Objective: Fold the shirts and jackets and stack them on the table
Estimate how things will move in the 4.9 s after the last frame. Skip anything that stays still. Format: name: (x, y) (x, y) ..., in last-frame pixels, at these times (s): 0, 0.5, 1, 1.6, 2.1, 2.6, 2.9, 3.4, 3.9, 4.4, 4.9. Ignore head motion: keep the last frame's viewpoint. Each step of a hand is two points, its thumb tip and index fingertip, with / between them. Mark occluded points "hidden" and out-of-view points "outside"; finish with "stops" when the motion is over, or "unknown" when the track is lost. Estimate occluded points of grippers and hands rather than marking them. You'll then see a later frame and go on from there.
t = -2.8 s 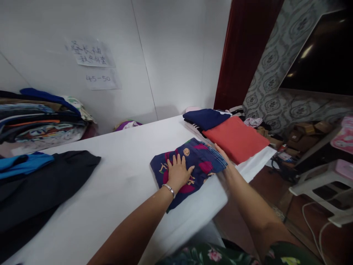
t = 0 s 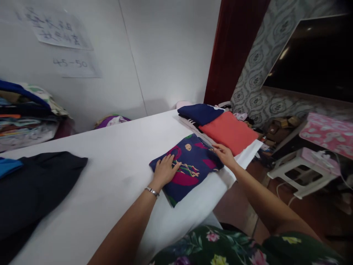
navy shirt with magenta and gold pattern: (188, 166) (186, 164) (186, 164) (186, 164) (186, 164) (186, 164) (186, 164) (186, 164) (186, 164) (186, 167) (164, 170)
left hand: (179, 163)/(174, 155) (192, 189)/(189, 171) (183, 193)/(189, 174) (185, 190)/(189, 174) (187, 192)/(189, 174) (184, 180)/(180, 166) (183, 181)/(180, 167) (179, 173)/(173, 163) (175, 172)/(169, 163) (165, 164)/(158, 161) (141, 166)/(126, 160)
right hand: (213, 148)/(210, 145) (220, 167)/(213, 159) (220, 164)/(211, 158) (214, 170)/(205, 159) (213, 168)/(203, 156) (200, 166)/(196, 152) (188, 161)/(189, 151) (177, 150)/(179, 142) (182, 149)/(183, 143) (204, 149)/(207, 145) (191, 156)/(190, 150)

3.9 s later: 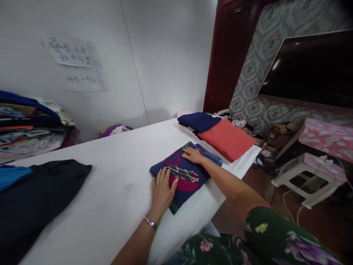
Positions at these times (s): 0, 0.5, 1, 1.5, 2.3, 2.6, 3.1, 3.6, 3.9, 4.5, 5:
navy shirt with magenta and gold pattern: (184, 172) (186, 173) (165, 176) (165, 178) (165, 178) (165, 178) (165, 178) (164, 179) (161, 181) stops
left hand: (175, 178)/(169, 169) (165, 170)/(159, 167) (143, 172)/(128, 167) (152, 176)/(144, 168) (156, 179)/(151, 171) (157, 179)/(151, 171) (137, 181)/(129, 179) (143, 186)/(137, 186) (141, 184)/(136, 186) (139, 183)/(134, 186) (137, 180)/(135, 186)
right hand: (182, 155)/(183, 150) (204, 155)/(206, 151) (191, 163)/(190, 156) (174, 157)/(174, 148) (177, 150)/(179, 149) (169, 155)/(168, 150) (169, 161)/(168, 157) (169, 162)/(169, 157) (189, 172)/(188, 165) (196, 178)/(194, 168) (192, 177)/(192, 167)

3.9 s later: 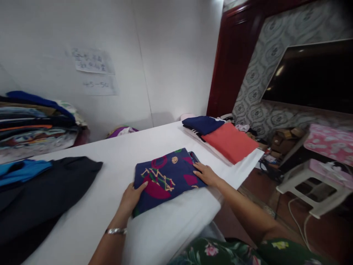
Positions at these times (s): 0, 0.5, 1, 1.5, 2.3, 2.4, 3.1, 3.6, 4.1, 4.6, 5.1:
navy shirt with magenta and gold pattern: (167, 178) (165, 176) (166, 178) (167, 180) (168, 180) (168, 179) (169, 178) (170, 177) (182, 173) stops
left hand: (148, 181)/(143, 182) (147, 179)/(141, 182) (145, 176)/(143, 182) (146, 180)/(144, 184) (148, 181)/(145, 183) (148, 181)/(145, 183) (148, 180)/(146, 185) (150, 173)/(149, 171) (161, 178)/(156, 176) (155, 171)/(154, 173) (153, 171)/(153, 173)
right hand: (193, 172)/(192, 165) (200, 178)/(198, 168) (196, 176)/(196, 167) (201, 174)/(196, 168) (168, 176)/(166, 165) (167, 177)/(166, 165) (184, 162)/(182, 156) (199, 170)/(197, 161) (204, 153)/(203, 150) (200, 198)/(197, 198) (185, 204)/(190, 207)

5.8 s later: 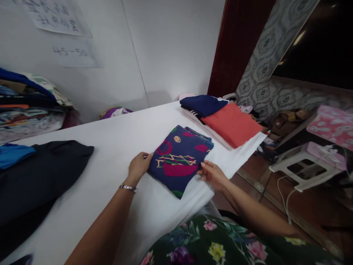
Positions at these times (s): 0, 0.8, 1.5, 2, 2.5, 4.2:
left hand: (152, 152)/(149, 157) (152, 154)/(150, 155) (173, 161)/(169, 152) (173, 161)/(168, 153) (153, 163)/(141, 160) (142, 163)/(147, 163)
right hand: (199, 164)/(200, 164) (204, 145)/(207, 145) (179, 151)/(177, 141) (196, 138)/(197, 134) (208, 140)/(209, 136) (191, 151)/(184, 150)

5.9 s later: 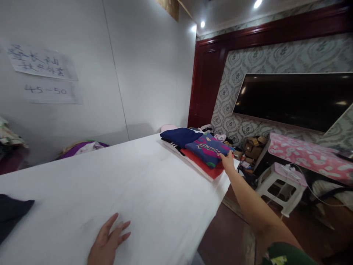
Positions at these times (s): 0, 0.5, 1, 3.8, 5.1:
navy and turquoise jacket: outside outside outside (103, 213) (109, 258)
left hand: (125, 221)/(119, 216) (127, 221)/(121, 215) (133, 226)/(129, 215) (172, 166)/(173, 168) (89, 219)/(82, 235)
right hand: (219, 153)/(223, 149) (198, 145)/(201, 143) (198, 155)/(200, 150) (176, 177)/(169, 180) (165, 213)/(162, 203)

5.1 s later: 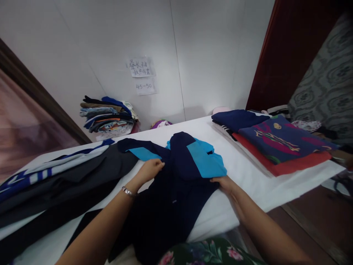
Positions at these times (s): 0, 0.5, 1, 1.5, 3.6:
navy and turquoise jacket: (174, 188) (177, 185) (177, 186) (183, 185) (186, 186)
left hand: (164, 163)/(162, 170) (175, 163)/(175, 162) (175, 164)/(171, 158) (165, 162)/(164, 160) (166, 162)/(166, 160)
right hand: (210, 181)/(208, 173) (231, 179)/(226, 176) unknown

